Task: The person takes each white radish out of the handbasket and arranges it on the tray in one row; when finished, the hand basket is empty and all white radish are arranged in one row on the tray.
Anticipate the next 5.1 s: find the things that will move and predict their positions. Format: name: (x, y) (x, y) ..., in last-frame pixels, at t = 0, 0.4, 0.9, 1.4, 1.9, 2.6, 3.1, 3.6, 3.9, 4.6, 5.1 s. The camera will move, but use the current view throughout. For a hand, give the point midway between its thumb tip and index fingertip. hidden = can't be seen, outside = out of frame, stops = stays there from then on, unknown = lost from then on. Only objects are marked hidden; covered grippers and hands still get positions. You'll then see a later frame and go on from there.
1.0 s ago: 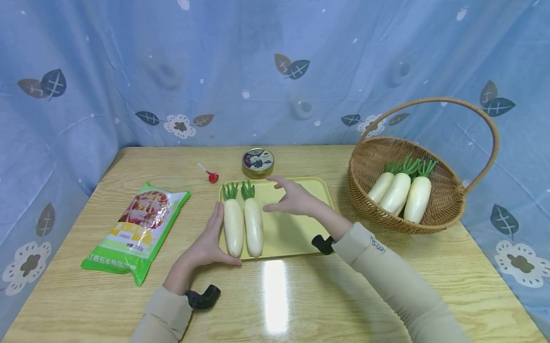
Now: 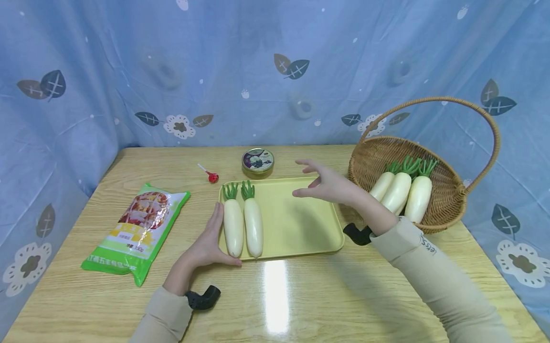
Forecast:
right hand: (296, 177) (312, 171) (344, 162) (371, 161) (389, 155) (400, 159) (399, 167) (395, 173) (393, 178) (395, 179) (396, 172)

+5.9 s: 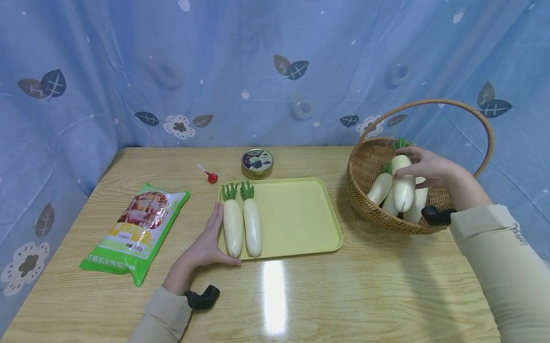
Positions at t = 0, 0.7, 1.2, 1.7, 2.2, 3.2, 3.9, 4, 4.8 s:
white radish with green leaves: (403, 183) (398, 184) (390, 190) (378, 194) (360, 199) (320, 207) (297, 214) (295, 215) (282, 220)
right hand: (398, 162) (394, 161) (387, 168) (375, 173) (356, 178) (316, 190) (293, 198) (291, 198) (278, 205)

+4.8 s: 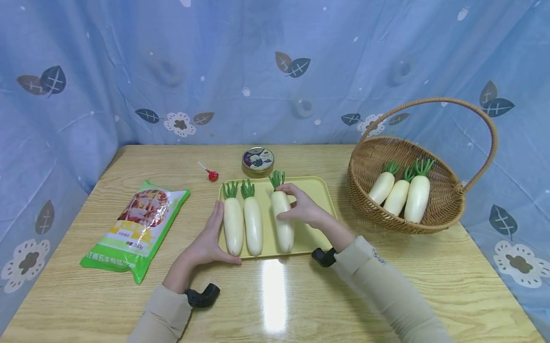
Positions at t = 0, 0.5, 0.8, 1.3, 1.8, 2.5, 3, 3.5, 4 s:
white radish with green leaves: (283, 219) (276, 221) (272, 221) stops
right hand: (278, 204) (272, 206) (268, 206) (264, 207) (263, 208) (265, 208) (267, 206) (271, 203) (281, 196)

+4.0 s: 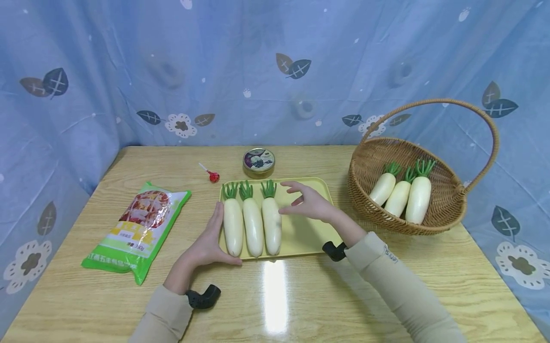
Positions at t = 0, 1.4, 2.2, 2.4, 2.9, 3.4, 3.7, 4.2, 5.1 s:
right hand: (281, 197) (330, 173) (368, 155) (377, 150) (394, 149) (412, 155) (419, 159) (423, 165) (415, 182)

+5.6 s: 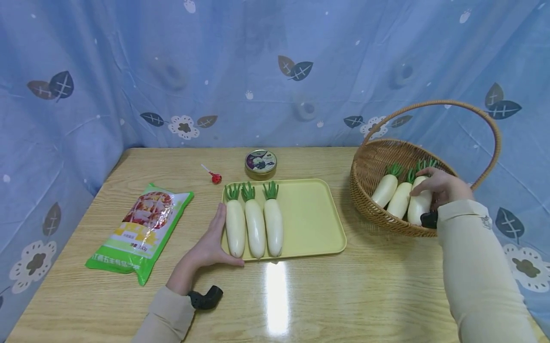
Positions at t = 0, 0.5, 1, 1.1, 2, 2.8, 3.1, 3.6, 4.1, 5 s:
white radish with green leaves: (420, 199) (412, 186) (404, 175) (402, 175) (389, 186) (377, 201) (368, 205) (350, 209) (333, 214) (305, 219)
right hand: (417, 183) (413, 168) (407, 155) (405, 154) (389, 163) (376, 174) (367, 178) (348, 183) (328, 191) (301, 199)

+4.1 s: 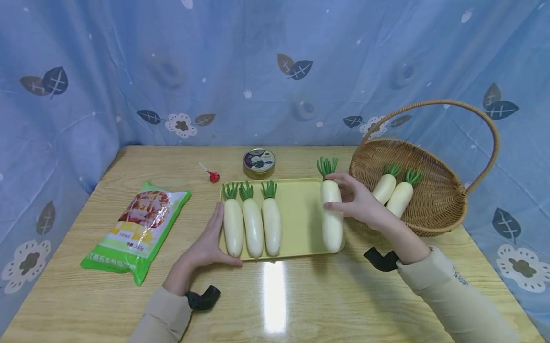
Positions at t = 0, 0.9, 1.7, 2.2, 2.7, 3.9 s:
white radish with green leaves: (332, 214) (303, 219) (291, 222) stops
right hand: (327, 191) (299, 198) (286, 203) (280, 205) (280, 206) (297, 193)

